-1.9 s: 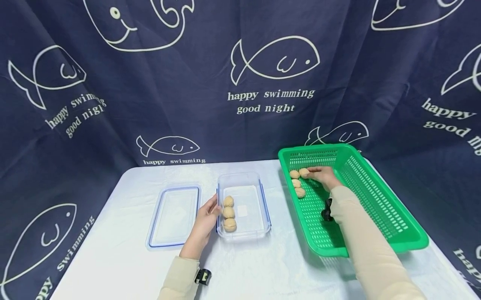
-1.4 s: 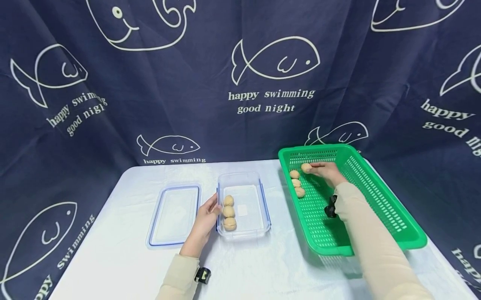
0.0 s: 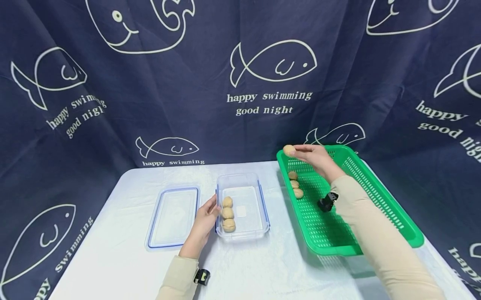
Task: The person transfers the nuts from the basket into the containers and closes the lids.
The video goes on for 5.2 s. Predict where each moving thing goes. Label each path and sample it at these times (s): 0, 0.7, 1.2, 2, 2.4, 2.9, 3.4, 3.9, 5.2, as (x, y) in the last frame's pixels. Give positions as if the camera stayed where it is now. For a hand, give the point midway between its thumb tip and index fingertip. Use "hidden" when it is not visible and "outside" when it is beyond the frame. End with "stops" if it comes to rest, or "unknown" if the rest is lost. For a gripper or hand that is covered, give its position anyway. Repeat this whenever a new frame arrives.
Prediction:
tan walnut: (289, 150) (260, 149) (237, 157) (226, 177) (226, 185) (228, 190) stops
right hand: (297, 149) (267, 148) (244, 157) (232, 177) (231, 186) (234, 190) (234, 189) (235, 186) (276, 148)

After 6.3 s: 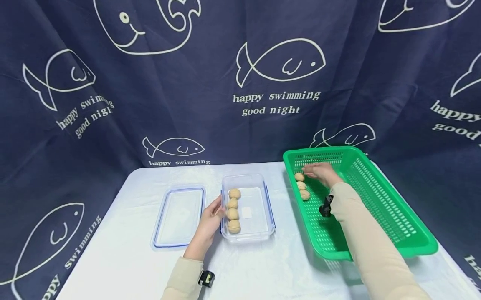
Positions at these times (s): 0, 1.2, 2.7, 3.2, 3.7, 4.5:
tan walnut: (299, 177) (299, 176) (297, 158) (288, 156) (269, 158) (235, 175)
right hand: (308, 168) (303, 175) (303, 156) (297, 155) (277, 157) (241, 174)

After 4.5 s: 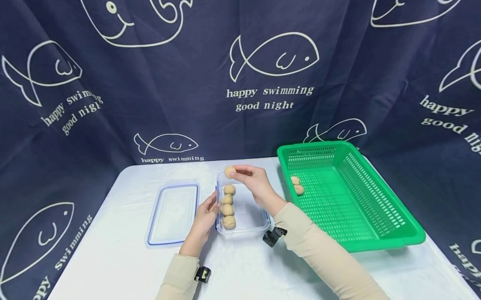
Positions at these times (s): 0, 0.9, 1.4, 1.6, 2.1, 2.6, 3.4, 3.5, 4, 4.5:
tan walnut: (230, 172) (235, 195) (236, 200) stops
right hand: (236, 171) (239, 195) (241, 200) (242, 201) (243, 197) (233, 174) (261, 137) (270, 136) (299, 143) (305, 158)

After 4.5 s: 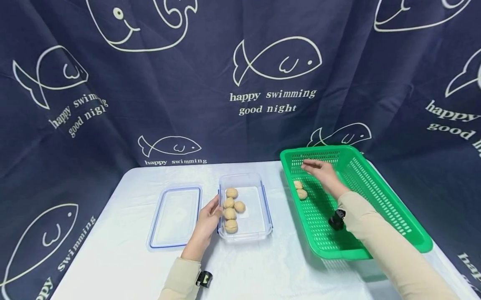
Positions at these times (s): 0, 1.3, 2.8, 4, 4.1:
pale walnut: (298, 184) (297, 184) (299, 165) (259, 182) (257, 184)
right hand: (308, 162) (301, 182) (308, 163) (267, 182) (266, 184)

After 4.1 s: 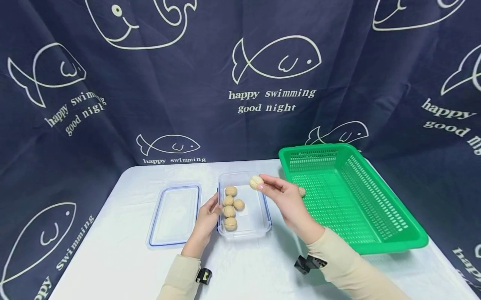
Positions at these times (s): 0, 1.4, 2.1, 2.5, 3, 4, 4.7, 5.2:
pale walnut: (256, 182) (240, 212) stops
right hand: (265, 182) (245, 211) (246, 211) (241, 192) (245, 165) (301, 148) (306, 172) (305, 187)

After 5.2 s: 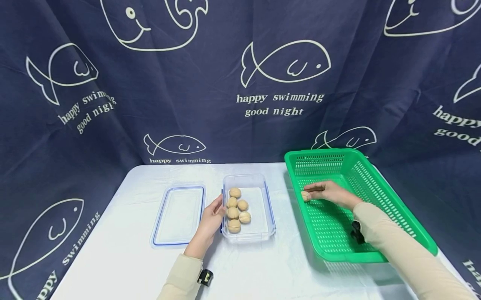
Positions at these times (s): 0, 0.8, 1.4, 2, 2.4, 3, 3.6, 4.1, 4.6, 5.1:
tan walnut: (306, 196) (306, 196) (307, 184) (309, 163) (300, 154) (270, 154) (250, 170) (245, 181) (242, 190) (243, 194)
right hand: (311, 192) (311, 194) (315, 182) (317, 162) (308, 153) (278, 153) (258, 169) (252, 181) (248, 189) (249, 194)

